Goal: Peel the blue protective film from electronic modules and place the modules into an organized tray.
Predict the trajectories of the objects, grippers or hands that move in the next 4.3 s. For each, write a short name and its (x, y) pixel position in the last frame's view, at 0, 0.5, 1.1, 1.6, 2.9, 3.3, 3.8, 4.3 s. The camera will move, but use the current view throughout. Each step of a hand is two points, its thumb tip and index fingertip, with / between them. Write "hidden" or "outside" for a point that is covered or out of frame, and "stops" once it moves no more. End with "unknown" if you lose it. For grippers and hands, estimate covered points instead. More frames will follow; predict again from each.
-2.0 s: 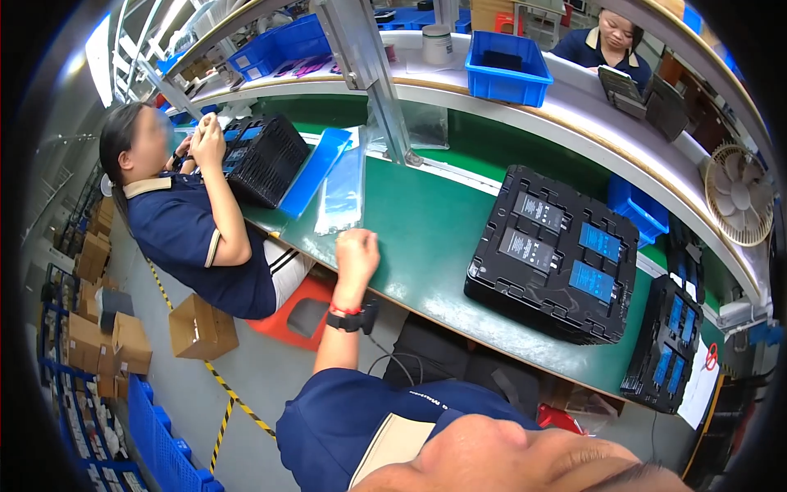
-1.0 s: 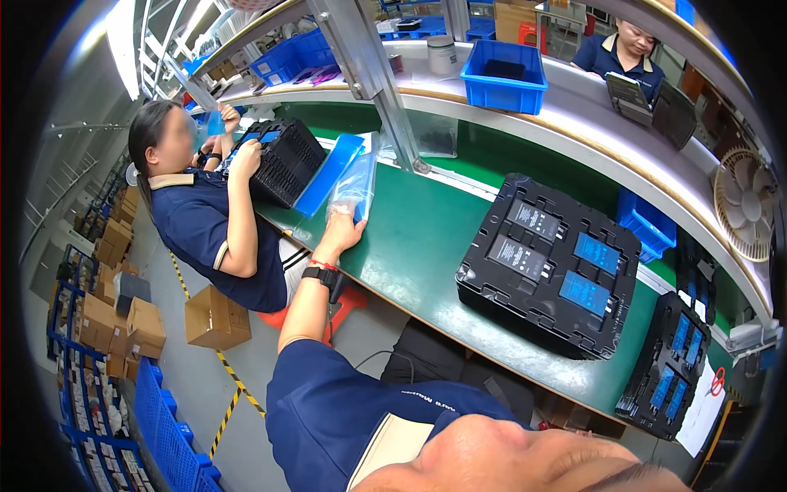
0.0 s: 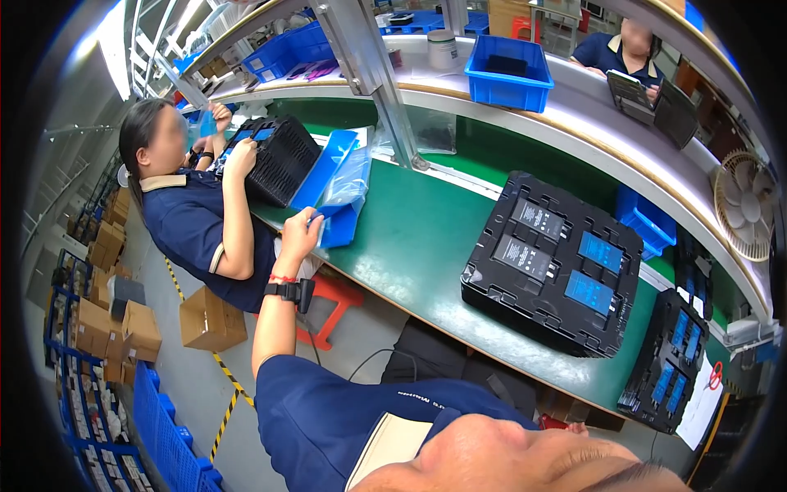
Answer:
stack of long blue film sheets: (334, 212) (304, 216) (406, 125) (441, 210) (437, 204) stops
clear backing sheet with blue films: hidden hidden hidden hidden (497, 191) (510, 184) (493, 167) (465, 138)
small blue protective film: hidden hidden hidden hidden hidden hidden (520, 191) (534, 221)
left hand: (322, 214)/(318, 212) (278, 214)/(278, 208) (343, 81)/(338, 81) (423, 260)/(432, 241) (497, 216)/(520, 199) (492, 191)/(492, 136) (487, 158)/(498, 167) (443, 133)/(445, 113)
right hand: (580, 424)/(576, 426) (582, 411)/(578, 410) (572, 407)/(568, 406) (571, 415)/(568, 415) (529, 223)/(532, 193) (555, 197)/(555, 185) (559, 200)/(566, 198) (554, 216)/(559, 221)

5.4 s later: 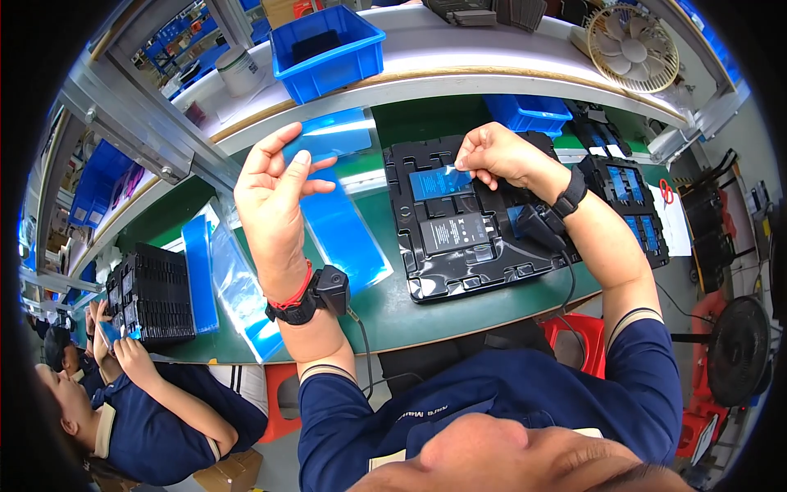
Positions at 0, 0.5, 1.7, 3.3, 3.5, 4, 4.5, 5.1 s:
clear backing sheet with blue films: (332, 138) (370, 144) (350, 160) (353, 153) (351, 144) stops
black plastic battery tray: (480, 214) (480, 214) (480, 214) (480, 208) (499, 191) (500, 190) (596, 182) (636, 211)
small blue protective film: (439, 183) (440, 183) (440, 183) (450, 182) (460, 166) (457, 168) (568, 138) (620, 185)
small blue protective film: hidden hidden (456, 228) (469, 225) (478, 207) (474, 211) (553, 179) (633, 234)
left hand: (306, 152)/(296, 126) (349, 163)/(330, 116) (334, 165)/(332, 139) (349, 162)/(355, 136) (350, 154)/(355, 129) (353, 158)/(357, 133) (329, 159)/(326, 134) (326, 160)/(325, 137)
right hand: (457, 165)/(463, 165) (444, 160)/(451, 122) (478, 207)/(487, 210) (526, 189)/(526, 168) (575, 171)/(580, 159) (588, 172)/(582, 162) (662, 220)/(657, 202) (649, 257)/(653, 264)

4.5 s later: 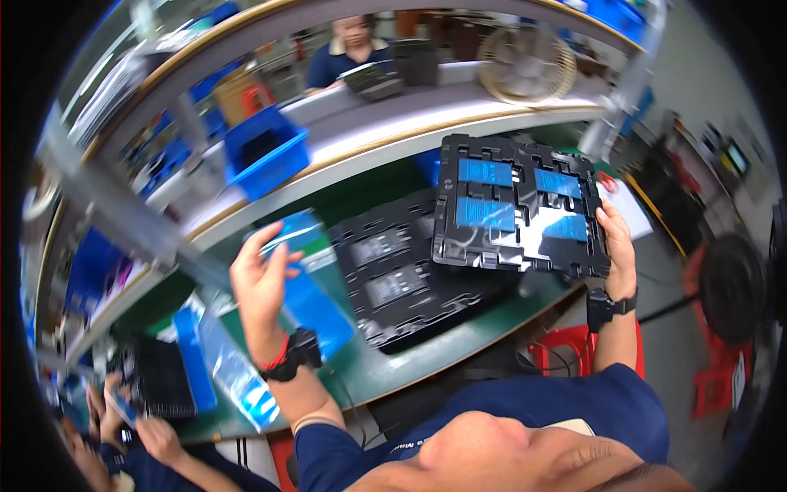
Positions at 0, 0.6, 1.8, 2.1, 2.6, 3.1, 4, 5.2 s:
black plastic battery tray: (521, 203) (582, 213) (560, 206) stops
small blue protective film: (484, 173) (558, 196) hidden hidden hidden hidden hidden hidden
small blue protective film: (484, 214) (586, 236) hidden hidden hidden hidden hidden hidden
right hand: (596, 211)/(588, 197) (607, 250)/(615, 255) (453, 229)/(444, 209) (449, 220)/(452, 213) (461, 231)/(460, 218) (472, 257)/(474, 242) (390, 253)/(384, 232) (409, 292)/(395, 267)

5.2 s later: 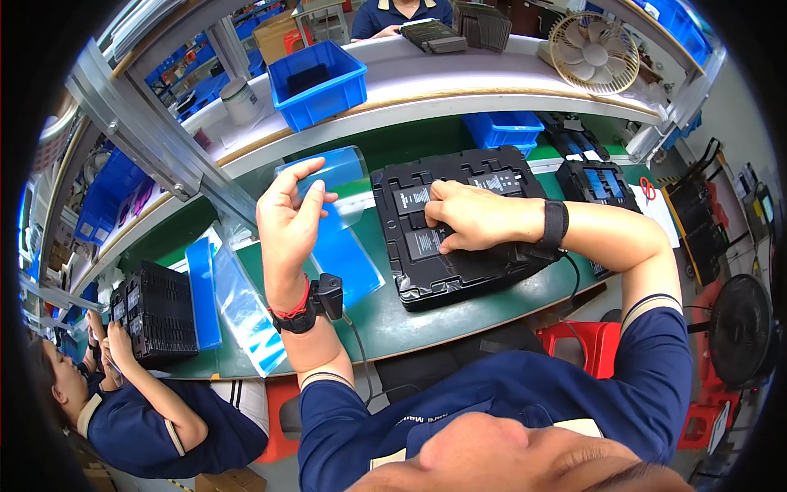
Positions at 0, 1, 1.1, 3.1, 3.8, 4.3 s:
clear backing sheet with blue films: (326, 172) (377, 168) (386, 167) (370, 181) (380, 189) (413, 215)
small blue protective film: hidden hidden (394, 185) (492, 187) stops
left hand: (321, 182)/(321, 161) (368, 195)/(343, 137) (382, 198)/(347, 133) (363, 187)/(359, 160) (371, 192)/(368, 163) (403, 206)/(392, 159)
right hand: (446, 249)/(436, 222) (428, 210)/(419, 152) (426, 204)/(421, 161) (502, 173)/(510, 175) (490, 169)/(497, 146) (450, 199)/(447, 182)

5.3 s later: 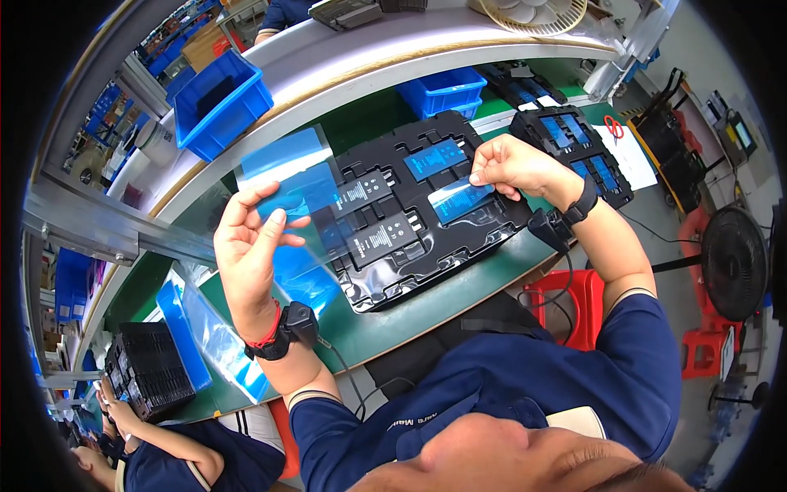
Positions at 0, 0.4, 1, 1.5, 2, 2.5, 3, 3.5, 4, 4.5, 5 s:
clear backing sheet with blue films: (295, 187) (295, 187) (317, 192) (327, 201) (236, 206) (188, 235) (198, 221) (238, 193) (318, 226) (290, 256) (322, 273)
small blue protective film: hidden hidden hidden (334, 198) (337, 161) (354, 192) stops
small blue protective film: hidden hidden hidden hidden hidden hidden hidden hidden (314, 206) (353, 119) (344, 200)
left hand: (282, 211)/(274, 185) (285, 211)/(277, 184) (293, 215)/(280, 180) (310, 206)/(308, 211) (196, 217)/(204, 204) (159, 251)/(145, 234) (173, 244)/(159, 221) (227, 214)/(206, 186) (318, 221)/(298, 161) (271, 211)/(283, 171) (325, 226)/(341, 206)
right hand: (471, 182)/(482, 179) (473, 183)/(481, 183) (457, 169)/(464, 136) (356, 193)/(351, 178) (359, 149)/(368, 151) (368, 173)/(378, 172) (368, 172)/(378, 173) (360, 169)/(363, 144) (336, 215)/(327, 201) (375, 121)/(380, 121) (368, 188)/(366, 160)

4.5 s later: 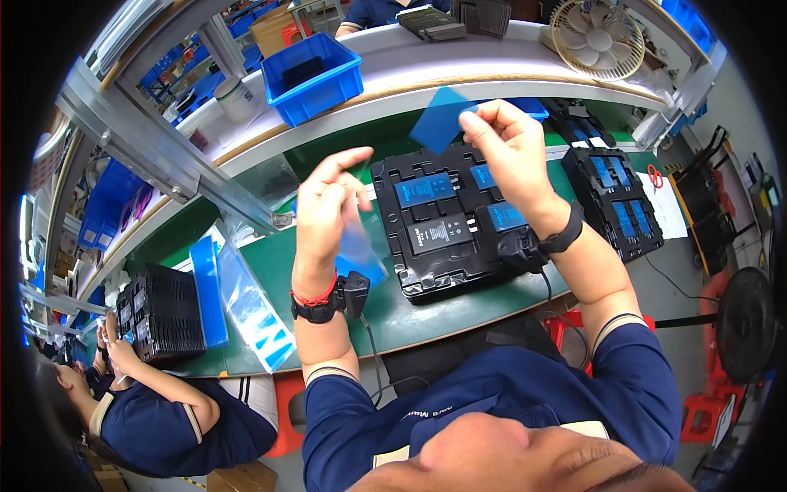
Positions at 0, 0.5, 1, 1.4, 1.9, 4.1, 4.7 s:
clear backing sheet with blue films: (357, 228) (385, 249) (335, 233) (338, 235) (341, 235) (358, 232) (351, 226)
black plastic battery tray: (467, 207) (467, 207) (467, 207) (467, 207) (467, 207) (629, 195) (608, 191)
small blue protective film: (484, 176) (484, 176) (484, 176) (484, 176) (484, 176) (629, 173) (611, 164)
small blue protective film: (507, 216) (507, 216) hidden hidden hidden (653, 212) (631, 209)
small blue protective film: (424, 189) (424, 189) (424, 189) (424, 189) (424, 189) (611, 178) (593, 165)
small blue protective film: (441, 119) (420, 188) (445, 219) (442, 232) (442, 232) (638, 221) (614, 214)
flat black battery module: (484, 177) (484, 177) (484, 177) (484, 177) (484, 177) (629, 173) (611, 164)
flat black battery module: (507, 218) (507, 218) hidden hidden hidden (655, 212) (631, 209)
left hand: (349, 181)/(367, 149) (400, 205)/(414, 192) (331, 190)/(328, 154) (342, 194)/(340, 159) (343, 194)/(344, 163) (346, 197)/(348, 173) (357, 198)/(356, 175)
right hand: (461, 125)/(463, 127) (443, 181)/(444, 158) (465, 204)/(476, 207) (455, 217)/(468, 219) (455, 217)/(468, 221) (659, 241)/(666, 234) (626, 238)/(642, 245)

